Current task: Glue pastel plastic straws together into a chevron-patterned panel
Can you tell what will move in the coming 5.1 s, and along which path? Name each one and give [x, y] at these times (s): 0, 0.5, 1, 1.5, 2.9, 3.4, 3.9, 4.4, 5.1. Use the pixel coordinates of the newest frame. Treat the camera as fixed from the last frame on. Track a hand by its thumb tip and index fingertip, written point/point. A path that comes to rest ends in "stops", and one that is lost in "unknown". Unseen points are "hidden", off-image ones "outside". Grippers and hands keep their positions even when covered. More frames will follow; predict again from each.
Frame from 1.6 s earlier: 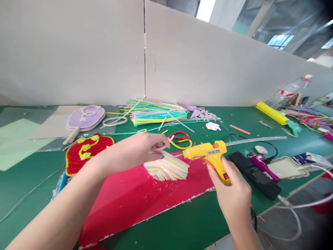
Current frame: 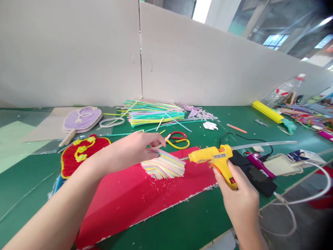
yellow hot glue gun: [217, 158] [219, 158] [222, 159] [205, 151] stops
pale pink pipe cleaner straw: [160, 154] [160, 151] [160, 150] [158, 144] [149, 160] [149, 159] [150, 158] [111, 174] [112, 173]
left hand: [157, 152]/[163, 147] [157, 150]/[162, 145] [157, 150]/[161, 144] [156, 149]/[163, 139] [153, 164]/[153, 156] [152, 163]/[152, 155] [152, 162]/[152, 155] [148, 163]/[151, 157] [149, 162]/[149, 162]
right hand: [218, 171]/[220, 161] [219, 171]/[222, 161] [222, 171]/[226, 161] [203, 152]/[207, 145] [168, 165]/[165, 161] [169, 163]/[166, 159] [172, 158]/[170, 160] [170, 160]/[169, 162] [171, 162]/[169, 164]

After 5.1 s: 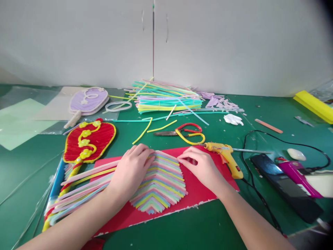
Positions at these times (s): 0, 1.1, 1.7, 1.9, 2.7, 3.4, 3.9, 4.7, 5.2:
pale pink pipe cleaner straw: [112, 165] [115, 164] [116, 163] [121, 162] [122, 162] [117, 163] [113, 165] [117, 165] [116, 166]
left hand: [154, 156]/[155, 155] [156, 158]/[158, 155] [156, 164]/[157, 158] [155, 169]/[157, 163] [152, 172]/[158, 162] [151, 169]/[159, 161] [155, 154]/[157, 156] [156, 159]/[156, 161] [157, 159]/[155, 162]
right hand: [181, 159]/[178, 161] [177, 159]/[176, 159] [174, 163]/[167, 159] stops

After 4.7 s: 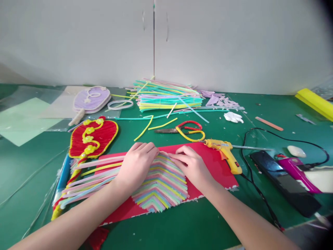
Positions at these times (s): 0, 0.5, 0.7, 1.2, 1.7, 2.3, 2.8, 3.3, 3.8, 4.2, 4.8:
yellow hot glue gun: [225, 149] [225, 149] [225, 149] [225, 149] [225, 149] [225, 149] [225, 149] [225, 149] [220, 146] [225, 151] [229, 131]
pale pink pipe cleaner straw: [120, 159] [119, 160] [119, 159] [127, 158] stops
left hand: [157, 155]/[157, 157] [158, 155]/[156, 158] [157, 155]/[155, 158] [163, 163]/[161, 150] [177, 185]/[167, 161] [176, 184]/[167, 163] [174, 183]/[168, 161] [174, 183]/[167, 161] [173, 182]/[167, 161] [169, 178]/[167, 158] [175, 201]/[184, 186]
right hand: [174, 159]/[167, 155] [175, 157]/[168, 155] [182, 155]/[179, 155] [179, 159]/[178, 160] [180, 157]/[178, 159] [179, 156]/[176, 156] [173, 158]/[163, 152] [175, 155]/[167, 150] [218, 145]/[219, 143] [225, 154]/[227, 160] [229, 134]/[229, 138]

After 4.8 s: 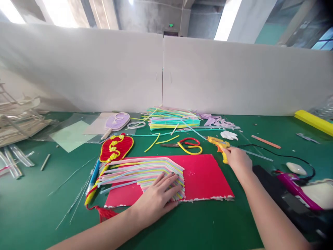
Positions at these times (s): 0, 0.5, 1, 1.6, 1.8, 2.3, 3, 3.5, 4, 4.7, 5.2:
yellow hot glue gun: [222, 146] [212, 146] stops
pastel chevron panel: [148, 172] [148, 172] [148, 172] [145, 168] [148, 159] [184, 141] [178, 149] [175, 152] [174, 155] [183, 148] [178, 152]
pale pink pipe cleaner straw: [146, 159] [146, 159] [146, 159] [139, 155] [140, 145] [201, 147] [194, 154] [191, 156] [190, 159] [199, 154] [194, 155]
left hand: [175, 201]/[183, 189] [179, 194]/[185, 182] [178, 191]/[185, 183] [179, 197]/[184, 184] [173, 210]/[187, 201] [157, 156]/[159, 144] [155, 150]/[159, 148] [156, 155]/[156, 151] [155, 155]/[156, 157] [146, 145]/[143, 143] [154, 148]/[153, 146]
right hand: [224, 149]/[226, 153] [186, 150]/[187, 149] [173, 148]/[174, 151] [154, 165]/[156, 161] [161, 158]/[162, 156] [191, 143]/[192, 132] [185, 149]/[183, 141] [182, 151]/[178, 145] [179, 156]/[176, 147] [191, 146]/[190, 140] [185, 150]/[185, 143]

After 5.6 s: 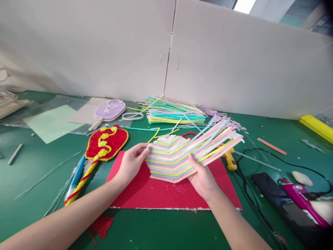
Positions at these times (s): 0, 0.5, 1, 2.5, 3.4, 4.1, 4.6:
pastel chevron panel: [181, 157] [176, 158] [173, 160] [170, 156] [166, 152] stops
pale pink pipe cleaner straw: [204, 164] [194, 170] [192, 174] [177, 169] [171, 169] [174, 166] [182, 162]
left hand: [152, 147]/[152, 148] [148, 145]/[148, 140] [146, 145]/[147, 142] [155, 162]/[160, 146] [160, 168]/[168, 156] [167, 197]/[164, 200] [172, 201]/[172, 195]
right hand: [190, 154]/[187, 143] [210, 148]/[214, 139] [215, 148]/[226, 141] [185, 159]/[181, 146] [179, 146]/[174, 144] [179, 176]/[170, 172] [179, 168]/[172, 159]

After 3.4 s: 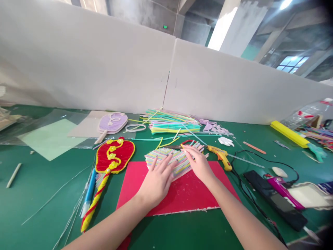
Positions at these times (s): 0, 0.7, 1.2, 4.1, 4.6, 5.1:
pale pink pipe cleaner straw: [182, 174] [185, 170] [191, 166] stops
mint green pipe cleaner straw: hidden hidden hidden [175, 108] [131, 160] [180, 138]
left hand: [172, 173]/[177, 162] [184, 197]/[180, 202] [188, 201]/[186, 197] unknown
right hand: [185, 152]/[180, 151] [189, 179]/[180, 177] [187, 172]/[180, 165] [196, 120]/[195, 129] [179, 180]/[181, 195] [181, 187]/[177, 174]

